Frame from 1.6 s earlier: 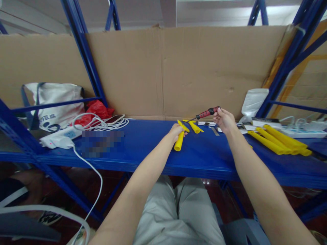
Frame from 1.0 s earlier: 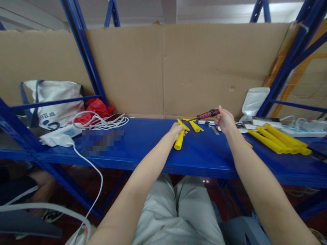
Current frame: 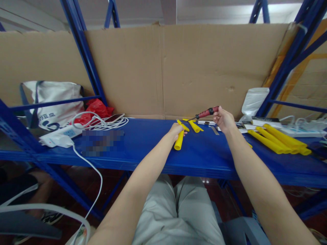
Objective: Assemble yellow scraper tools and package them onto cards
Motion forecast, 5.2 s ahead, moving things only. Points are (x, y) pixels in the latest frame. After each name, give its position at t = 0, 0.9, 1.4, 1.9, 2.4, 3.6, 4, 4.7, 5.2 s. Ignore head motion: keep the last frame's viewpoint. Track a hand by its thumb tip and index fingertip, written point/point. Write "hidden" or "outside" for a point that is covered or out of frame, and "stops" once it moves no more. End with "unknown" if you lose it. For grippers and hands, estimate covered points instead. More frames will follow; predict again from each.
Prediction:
red and black screwdriver: (204, 114) (204, 114) (205, 116) (204, 113) (205, 115) (205, 115) (203, 115) (206, 114) (201, 123)
left hand: (185, 128)/(187, 126) (186, 128)/(187, 125) (186, 128)/(188, 126) (185, 129)/(187, 125) (186, 129)/(187, 126) (185, 129)/(187, 126) (184, 130)/(186, 126) (184, 129)/(182, 122) (180, 128)/(179, 120)
right hand: (216, 103)/(218, 110) (215, 103)/(218, 110) (215, 103)/(219, 112) (215, 104)/(218, 110) (215, 104)/(219, 112) (214, 104)/(217, 111) (215, 103)/(214, 110) (217, 102)/(221, 111) (208, 113)/(214, 116)

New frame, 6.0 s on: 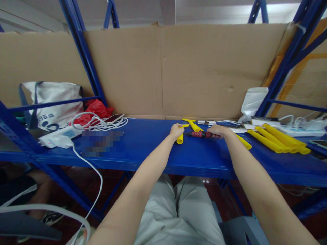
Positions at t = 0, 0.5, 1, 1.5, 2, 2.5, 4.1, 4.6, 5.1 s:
yellow scraper: (180, 134) (181, 133) (181, 133) (181, 133) (181, 133) (181, 133) hidden hidden (186, 130)
black and white packaging card: (210, 123) (210, 123) (210, 123) (203, 122) (204, 118) (207, 107) (180, 123) (181, 122) (181, 120)
left hand: (183, 130)/(183, 126) (180, 123)/(181, 120) (169, 119)/(171, 115) (169, 120)/(171, 117) (172, 116)/(173, 112) (178, 123)/(177, 120) unknown
right hand: (206, 134)/(210, 133) (216, 120)/(214, 119) (208, 123)/(213, 121) (207, 121)/(213, 121) (208, 115)/(213, 112) (214, 109)/(218, 104) (185, 121)/(189, 123) (186, 120)/(190, 122) (186, 118)/(189, 121)

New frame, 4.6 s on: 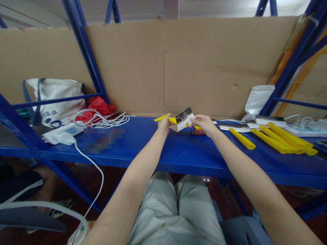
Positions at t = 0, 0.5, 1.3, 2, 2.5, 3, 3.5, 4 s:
yellow scraper: hidden (187, 129) (195, 133) (194, 132) (195, 134) (230, 124) (247, 136) (249, 136)
black and white packaging card: (183, 120) (182, 118) (186, 116) (179, 120) (182, 120) (222, 105) (233, 125) (232, 126)
right hand: (188, 118)/(191, 121) (188, 117)/(191, 120) (194, 116)/(195, 116) (188, 129)/(184, 122) (188, 129)/(182, 125) (223, 118)/(219, 111) (239, 131)/(234, 129) (231, 126)/(230, 127)

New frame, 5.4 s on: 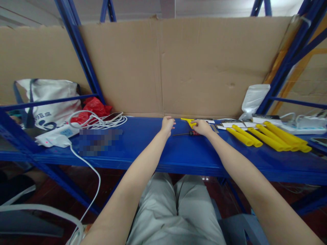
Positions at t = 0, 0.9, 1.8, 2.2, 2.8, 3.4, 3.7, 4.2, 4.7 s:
red and black screwdriver: (194, 133) hidden (198, 134) (205, 135) stops
yellow scraper handle: (192, 124) (176, 123) (173, 127) (175, 129) stops
metal scraper blade: (215, 129) (215, 129) hidden hidden (215, 128) (214, 127) (207, 119) (187, 123) (188, 124)
right hand: (194, 126)/(190, 123) (179, 126)/(176, 124) (193, 133)/(192, 135) (204, 125)/(203, 128) (215, 131)/(218, 129) (214, 130)/(215, 130) (207, 122)/(210, 123) (190, 128)/(196, 127) (190, 127)/(197, 128)

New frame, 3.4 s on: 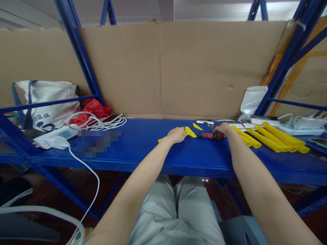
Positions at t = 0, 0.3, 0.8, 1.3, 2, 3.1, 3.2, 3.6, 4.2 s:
metal scraper blade: (213, 129) (207, 120) (187, 125) (187, 125) (189, 125) (197, 127) stops
left hand: (187, 133)/(184, 133) (186, 132)/(183, 131) (185, 130)/(183, 126) (186, 129)/(189, 125) (187, 129)/(190, 125) (192, 130)/(196, 127) stops
right hand: (214, 131)/(214, 131) (207, 123)/(209, 124) (190, 129)/(196, 128) (190, 129)/(196, 129) (189, 126)/(199, 126) (191, 122)/(193, 124) (191, 121)/(192, 124) (192, 123)/(194, 126) (193, 122)/(195, 126)

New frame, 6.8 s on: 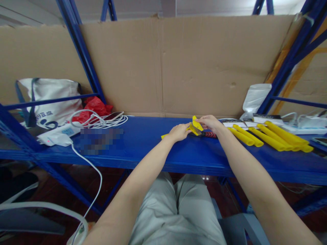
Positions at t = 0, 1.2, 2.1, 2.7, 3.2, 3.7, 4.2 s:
left hand: (191, 131)/(192, 125) (189, 127)/(192, 123) (188, 127)/(191, 124) (189, 131)/(192, 128) (190, 132)/(192, 129) (192, 133)/(194, 130) (193, 133)/(195, 131)
right hand: (192, 120)/(200, 122) (190, 121)/(196, 124) (188, 125)/(195, 127) (211, 123)/(207, 122) (214, 128)/(210, 124) unknown

